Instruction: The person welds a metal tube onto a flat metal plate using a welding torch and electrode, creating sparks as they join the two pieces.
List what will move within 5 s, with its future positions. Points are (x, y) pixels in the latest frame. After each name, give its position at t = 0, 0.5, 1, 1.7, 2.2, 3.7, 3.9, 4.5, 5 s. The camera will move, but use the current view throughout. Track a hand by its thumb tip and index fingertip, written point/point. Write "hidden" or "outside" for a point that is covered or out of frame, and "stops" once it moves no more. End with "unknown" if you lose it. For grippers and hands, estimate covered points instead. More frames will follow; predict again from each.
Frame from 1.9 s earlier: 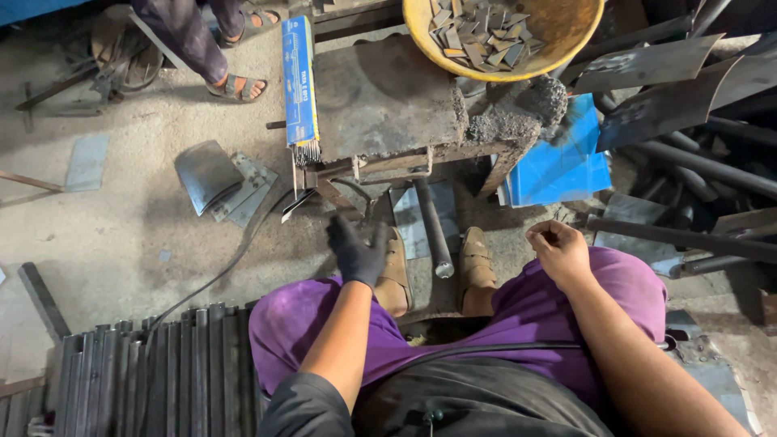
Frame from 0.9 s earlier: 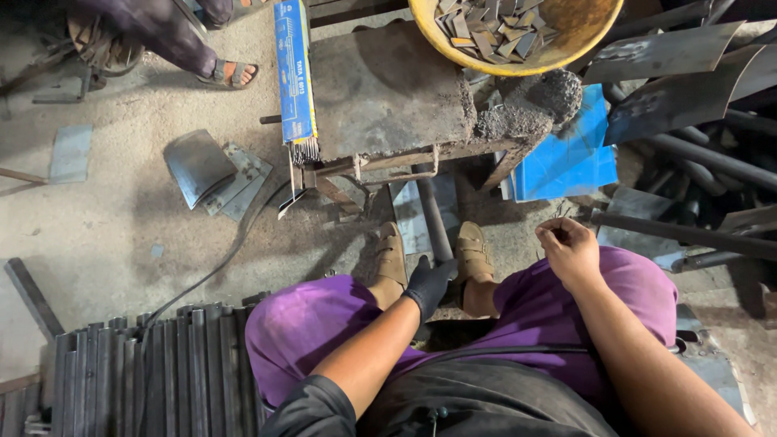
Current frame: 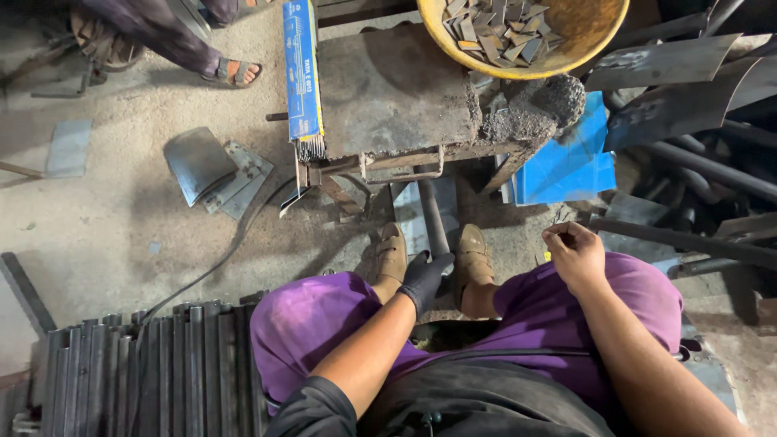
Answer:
left hand: (450, 255)/(442, 253) (451, 255)/(451, 256) (448, 257)/(449, 260) (395, 214)/(352, 212) (464, 308)/(480, 262) (440, 275)/(446, 254) (446, 280)/(455, 255) stops
right hand: (546, 233)/(546, 235) (543, 234)/(545, 236) (545, 235)/(546, 237) (546, 231)/(546, 233) (547, 233)/(547, 236) (636, 382)/(638, 370) (630, 366)/(635, 353) (559, 215)/(567, 221) (548, 200)/(551, 208)

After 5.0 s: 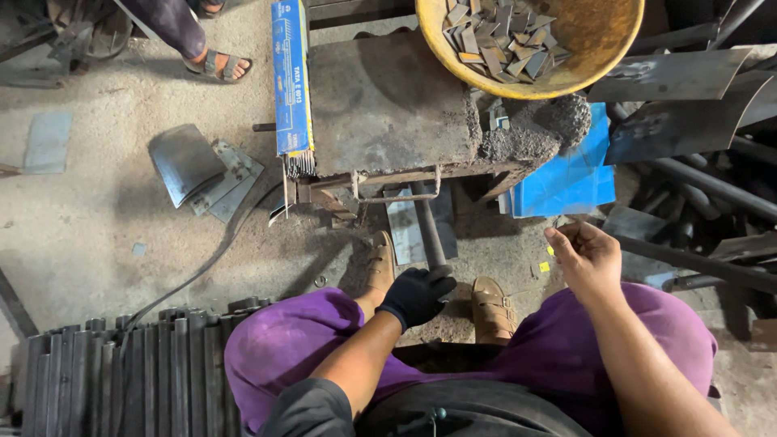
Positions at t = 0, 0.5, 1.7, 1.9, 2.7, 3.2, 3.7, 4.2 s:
metal tube with flat plate attached: (427, 226) (432, 226) (431, 230) (431, 230) (432, 247) (365, 288) (369, 193) (376, 210)
left hand: (443, 303)/(452, 283) (444, 301)/(451, 284) (389, 248)/(369, 208) (405, 260)/(394, 215) (427, 217)/(419, 199) (308, 182)/(295, 17) (380, 170)/(408, 109) (377, 197)/(415, 128)
right hand: (550, 231)/(553, 238) (552, 229)/(555, 237) (554, 219)/(557, 229) (555, 218)/(558, 228) (577, 210)/(573, 222) (617, 202)/(606, 199) (582, 204)/(577, 200) (559, 214)/(554, 206)

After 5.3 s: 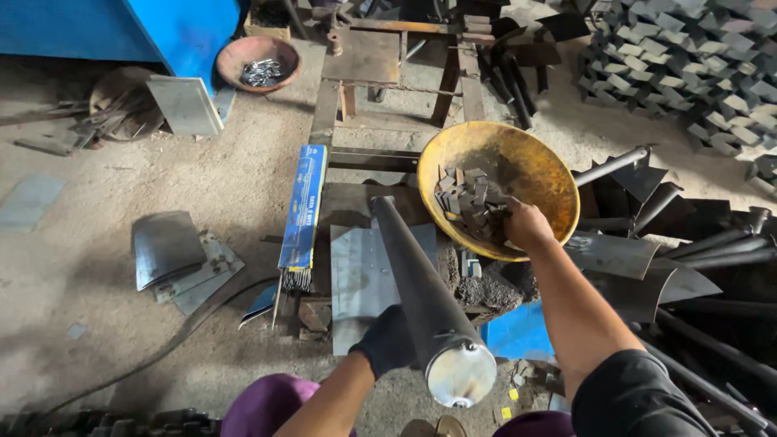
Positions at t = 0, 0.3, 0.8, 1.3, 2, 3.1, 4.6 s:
metal tube with flat plate attached: (410, 273) (421, 260) (420, 234) (420, 234) (420, 234) (429, 252) (422, 250)
small flat metal piece: hidden (513, 225) (468, 349) (417, 328) (407, 304) hidden hidden
left hand: (444, 344)/(436, 332) (455, 316)/(456, 318) (466, 359)/(471, 353) (419, 339)/(419, 333) (413, 315)/(413, 316) (402, 233)/(393, 221) (406, 227)/(398, 221)
right hand: (509, 217)/(503, 200) (514, 227)/(506, 224) (520, 398)/(523, 370) outside (750, 364)/(728, 348) (463, 253)/(443, 255) (444, 260)/(427, 259)

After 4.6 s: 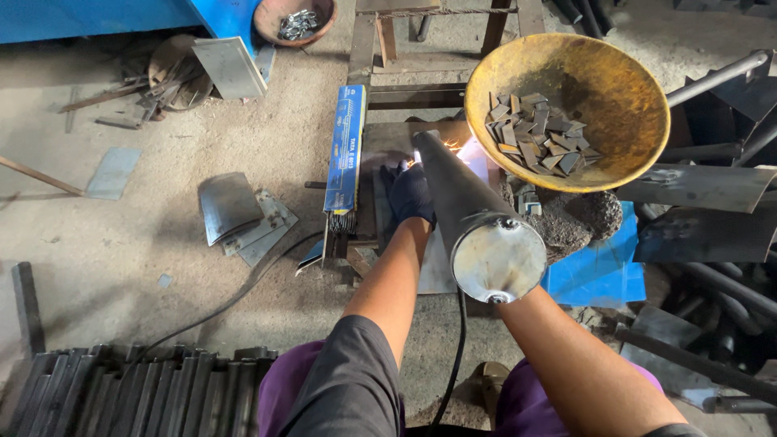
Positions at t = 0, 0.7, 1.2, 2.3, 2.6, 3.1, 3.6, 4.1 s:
metal tube with flat plate attached: (453, 192) (457, 189) (454, 189) (465, 186) (477, 170) (456, 185) (427, 191) (436, 193)
welding electrode holder with cable: hidden hidden (482, 164) (509, 169) (493, 224) (485, 167) (465, 199) (455, 204)
left hand: (435, 169)/(428, 164) (435, 169)/(426, 172) (439, 170)/(430, 161) (423, 173)/(407, 160) (422, 174)/(401, 153) (443, 188)/(434, 132) (411, 174)/(425, 148) (429, 184)/(432, 149)
right hand: (474, 199)/(456, 200) (477, 197)/(453, 200) (483, 192)/(452, 197) (517, 182)/(476, 184) (515, 190)/(482, 187) (495, 200)/(485, 185) (444, 223)/(476, 198) (445, 231)/(462, 202)

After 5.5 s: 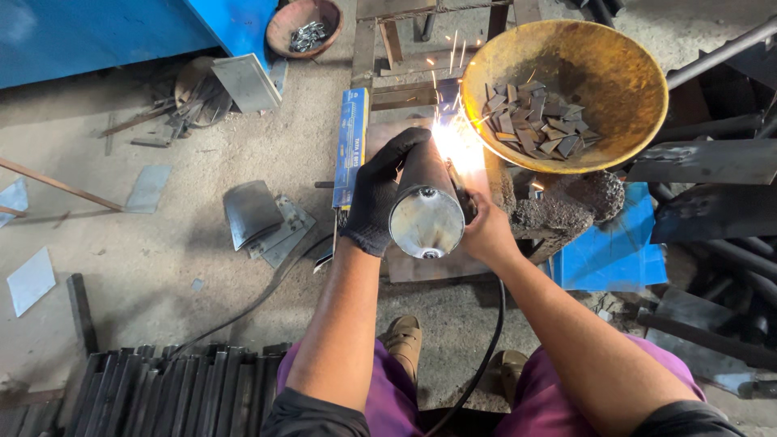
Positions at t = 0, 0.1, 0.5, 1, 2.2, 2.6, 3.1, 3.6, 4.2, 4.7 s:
metal tube with flat plate attached: (424, 180) (424, 180) (422, 178) (423, 179) (423, 179) (424, 181) (424, 181) (428, 179) (431, 178) (471, 161)
welding electrode holder with cable: (463, 197) (463, 198) (462, 198) (463, 198) (463, 198) (464, 204) (466, 205) (470, 190) (474, 173) (483, 194)
left hand: (430, 177)/(421, 138) (428, 176)/(420, 138) (425, 173)/(421, 138) (428, 178)/(421, 138) (426, 177)/(421, 140) (428, 174)/(420, 137) (428, 176)/(422, 137) (435, 183)/(423, 137) (436, 180)/(421, 134) (390, 248)/(386, 251)
right hand: (446, 223)/(467, 189) (448, 223)/(469, 191) (448, 223)/(467, 191) (446, 224)/(467, 192) (446, 219)/(465, 196) (451, 223)/(466, 195) (445, 229)/(468, 195) (450, 233)/(464, 197) (464, 205)/(476, 181) (491, 201)/(486, 188)

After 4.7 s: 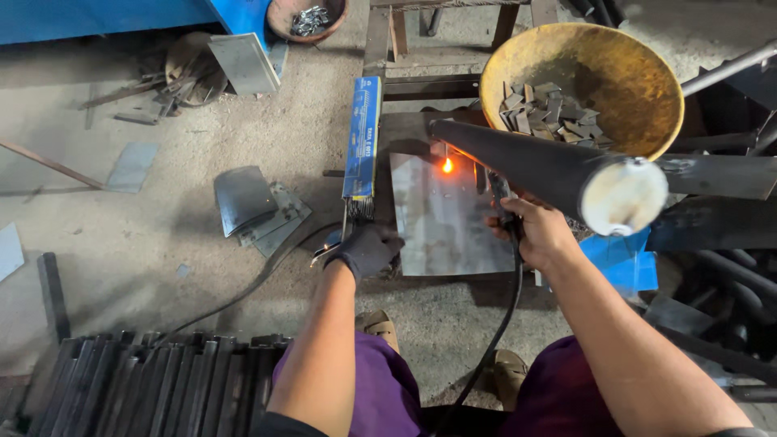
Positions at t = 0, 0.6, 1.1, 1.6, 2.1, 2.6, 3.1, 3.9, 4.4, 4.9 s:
metal tube with flat plate attached: (504, 158) (512, 140) (507, 140) (500, 142) (499, 130) stops
welding electrode holder with cable: (499, 194) (451, 182) (454, 178) (454, 176) (459, 180) (488, 214) (553, 282) (589, 298) (561, 318) (540, 339)
welding electrode rod: (345, 221) (345, 221) (345, 221) (345, 221) (343, 189) (357, 213) (369, 234) (346, 282) (329, 353) (389, 407)
left hand: (401, 242)/(396, 246) (418, 257)/(408, 252) (413, 256)/(406, 255) (401, 249)/(398, 252) (357, 213)/(354, 221) (361, 216)/(354, 216) (368, 257)/(369, 260) (334, 355)/(346, 338) (421, 336)/(413, 335) (499, 363)/(478, 361)
right hand: (507, 202)/(501, 188) (474, 211)/(459, 194) (471, 207)/(456, 186) (473, 203)/(460, 183) (475, 202)/(460, 181) (514, 230)/(510, 204) (604, 288)/(549, 282) (587, 329)/(617, 292) (548, 351)/(548, 330) (532, 372)/(532, 362)

